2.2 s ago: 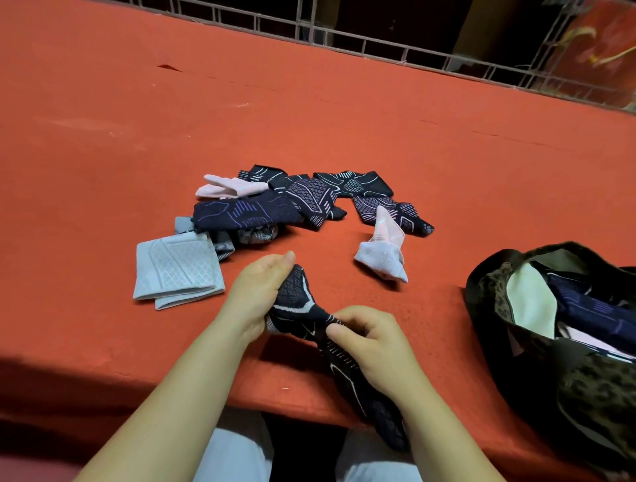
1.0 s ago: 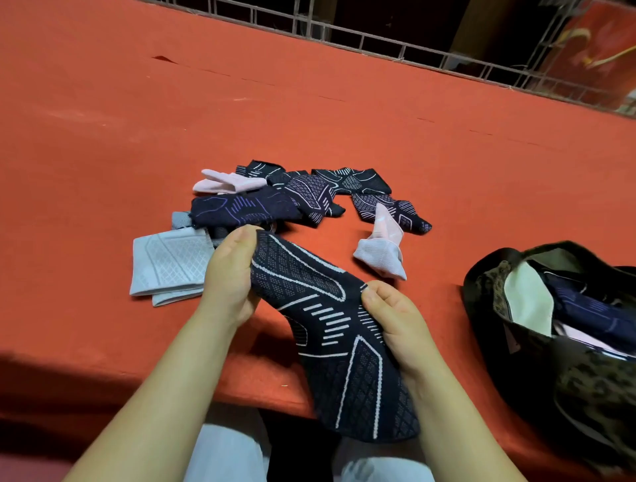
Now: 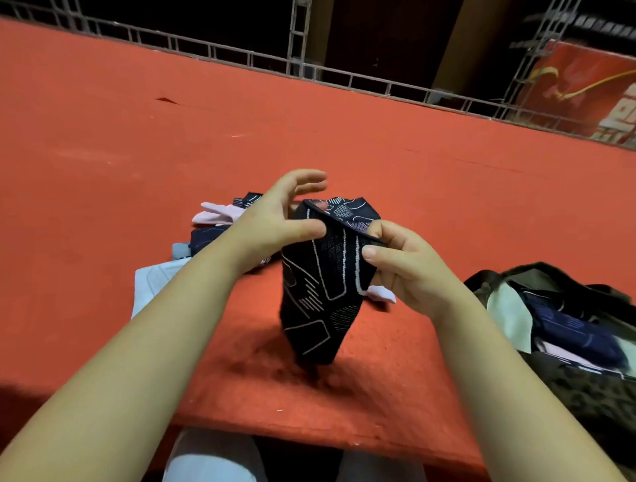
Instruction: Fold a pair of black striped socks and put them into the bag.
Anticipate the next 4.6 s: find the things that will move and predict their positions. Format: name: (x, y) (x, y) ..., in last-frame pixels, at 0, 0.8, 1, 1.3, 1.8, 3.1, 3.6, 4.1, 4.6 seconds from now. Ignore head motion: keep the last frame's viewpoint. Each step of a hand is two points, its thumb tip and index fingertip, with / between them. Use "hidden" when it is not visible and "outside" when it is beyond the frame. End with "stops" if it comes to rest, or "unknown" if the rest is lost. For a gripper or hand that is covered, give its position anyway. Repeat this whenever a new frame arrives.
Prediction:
black socks with white stripes: (323, 278) (325, 314) (316, 358) (313, 355) (312, 350) (317, 349) (509, 337) (603, 339) (588, 351)
left hand: (327, 233)/(335, 186) (318, 302)/(328, 296) (302, 336)/(311, 342) (302, 349)/(291, 308) (296, 376)/(309, 353) (310, 346)/(295, 340) (482, 311)/(487, 294) (576, 315)/(576, 303) (565, 334)/(563, 333)
right hand: (363, 253)/(374, 249) (349, 281)/(353, 289) (335, 330)/(342, 336) (318, 319)/(328, 322) (332, 353)/(330, 331) (331, 328)/(330, 332) (527, 321)/(559, 286) (618, 321)/outside (607, 340)/(620, 341)

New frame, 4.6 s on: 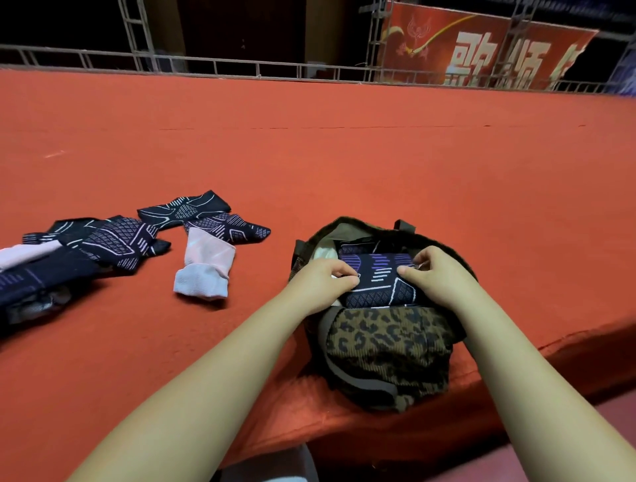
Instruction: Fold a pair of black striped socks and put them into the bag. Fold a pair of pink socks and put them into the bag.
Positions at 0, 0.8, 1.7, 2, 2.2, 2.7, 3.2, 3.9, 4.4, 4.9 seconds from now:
black socks with white stripes: (380, 285) (407, 277) stops
pink socks: (206, 264) (203, 264) (157, 373) (170, 367) (186, 353) (144, 369) (155, 329) (168, 323) (162, 317) (165, 306)
left hand: (358, 276)/(361, 275) (133, 346)/(133, 340) (126, 397)/(142, 366) (111, 396)/(127, 366) (95, 395)/(105, 388) (68, 361)/(60, 371) (13, 331)/(28, 341) (131, 291)/(120, 291) (81, 270)/(82, 272) (120, 280)/(139, 275)
right hand: (398, 268)/(413, 264) (177, 291)/(210, 262) (123, 332)/(140, 298) (171, 315)/(182, 328) (217, 302)/(218, 313) (144, 336)/(178, 303) (137, 313)/(151, 334) (129, 273)/(126, 290) (125, 288)/(142, 297) (137, 265)/(135, 282)

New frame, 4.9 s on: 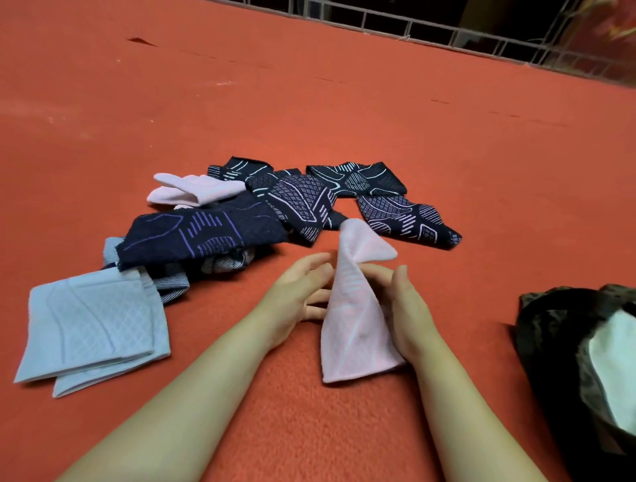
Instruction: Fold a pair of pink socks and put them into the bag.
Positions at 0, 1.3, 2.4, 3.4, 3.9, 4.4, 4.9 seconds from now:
pink socks: (356, 308) (347, 309) (344, 317) (339, 340) (371, 340) (626, 352) outside
left hand: (341, 271)/(340, 260) (324, 268)/(322, 235) (323, 368)/(327, 334) (326, 342)/(305, 320) (370, 337)/(363, 335) outside outside
right hand: (382, 265)/(343, 273) (374, 283)/(383, 240) (369, 375)/(369, 351) (373, 332)/(389, 319) (424, 344)/(430, 354) outside outside

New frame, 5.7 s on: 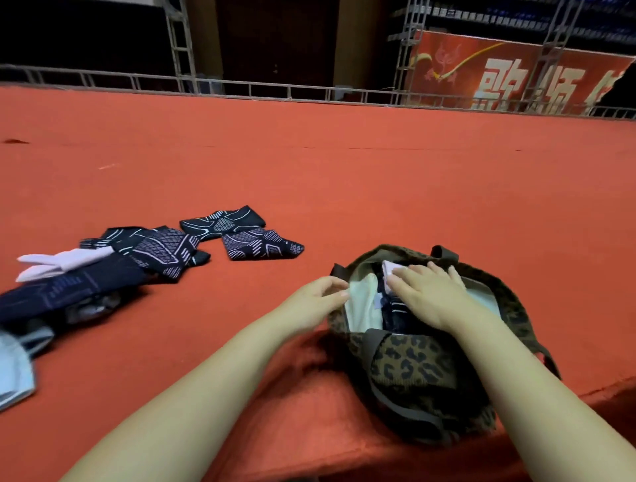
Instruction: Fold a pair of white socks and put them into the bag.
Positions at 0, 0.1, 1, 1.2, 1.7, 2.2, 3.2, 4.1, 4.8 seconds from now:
pink socks: (395, 273) (416, 280) stops
white socks: (14, 370) (14, 370) outside outside (118, 360) (153, 281) (210, 396) (209, 390) (202, 384)
left hand: (346, 292)/(351, 284) (307, 297)/(314, 291) outside outside (70, 328)/(56, 308) (96, 227)/(101, 227) (149, 396)/(159, 381) (156, 451)/(186, 391) (153, 422)/(168, 384)
right hand: (391, 277)/(389, 280) (354, 272)/(359, 270) (148, 369)/(158, 353) (148, 367)/(158, 354) (97, 413)/(123, 350) (163, 254)/(162, 256) (214, 369)/(223, 382) (185, 456)/(193, 398) (190, 403)/(198, 385)

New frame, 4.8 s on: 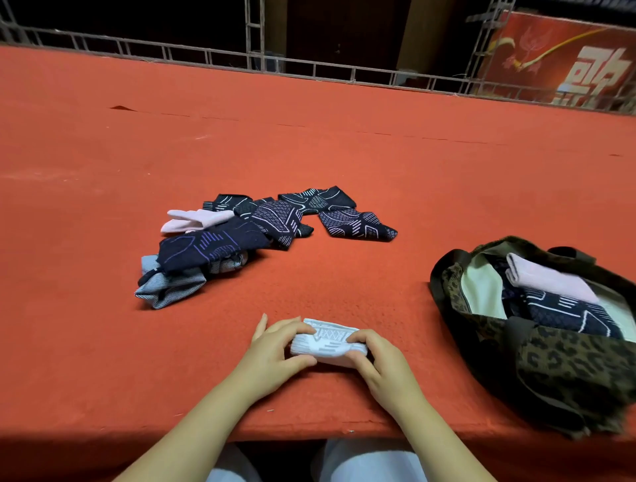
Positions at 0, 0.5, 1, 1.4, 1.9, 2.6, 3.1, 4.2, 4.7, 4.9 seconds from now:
white socks: (328, 341) (330, 349) (331, 347) (328, 352) (356, 312) (507, 270) (494, 253) (469, 272) (484, 266) (536, 273)
left hand: (316, 363)/(324, 334) (316, 359)/(321, 350) (313, 347)/(315, 320) (319, 344)/(312, 326) (372, 316)/(359, 297) (546, 247)/(546, 235) (515, 213)/(510, 210) (512, 212)/(512, 215) (489, 236)/(487, 245) (416, 252)/(415, 256)
right hand: (347, 353)/(342, 340) (346, 351)/(339, 359) (347, 325)/(358, 315) (335, 333)/(355, 342) (385, 300)/(404, 304) (592, 261)/(587, 265) (558, 237)/(557, 244) (525, 262)/(506, 258) (534, 242)/(531, 258) (467, 229)/(472, 241)

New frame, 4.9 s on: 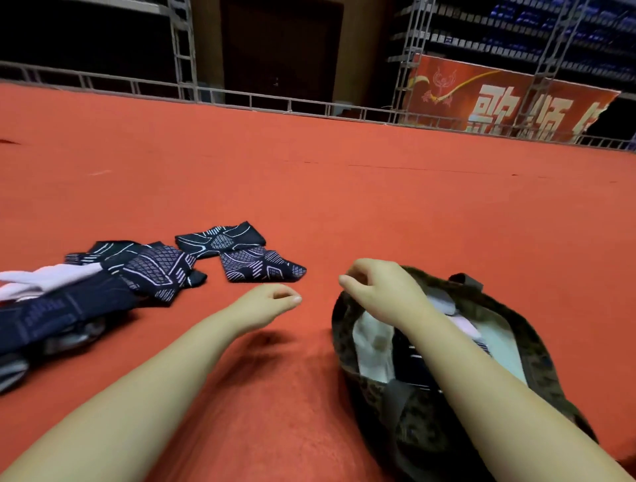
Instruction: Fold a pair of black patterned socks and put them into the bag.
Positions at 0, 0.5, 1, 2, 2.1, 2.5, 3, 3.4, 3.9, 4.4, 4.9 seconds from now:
black socks with purple pattern: (260, 265) (256, 264) (224, 296) (230, 246) (227, 313) (229, 349) (228, 345) (218, 328) (220, 324) (224, 332) (217, 328)
left hand: (301, 300)/(303, 303) (193, 339)/(192, 312) (175, 320)/(179, 311) (193, 245)/(189, 254) (198, 303)/(204, 307) (192, 325)/(191, 302) (197, 371)/(220, 335) (182, 320)/(197, 325) (191, 325)/(191, 302) (199, 326)/(183, 313) (205, 317)/(194, 314)
right hand: (339, 275)/(349, 286) (267, 265)/(291, 262) (225, 312)/(235, 322) (241, 230)/(241, 238) (231, 290)/(227, 296) (232, 320)/(248, 327) (241, 302)/(250, 296) (222, 319)/(219, 314) (227, 312)/(238, 301) (223, 320)/(240, 312) (225, 305)/(239, 300)

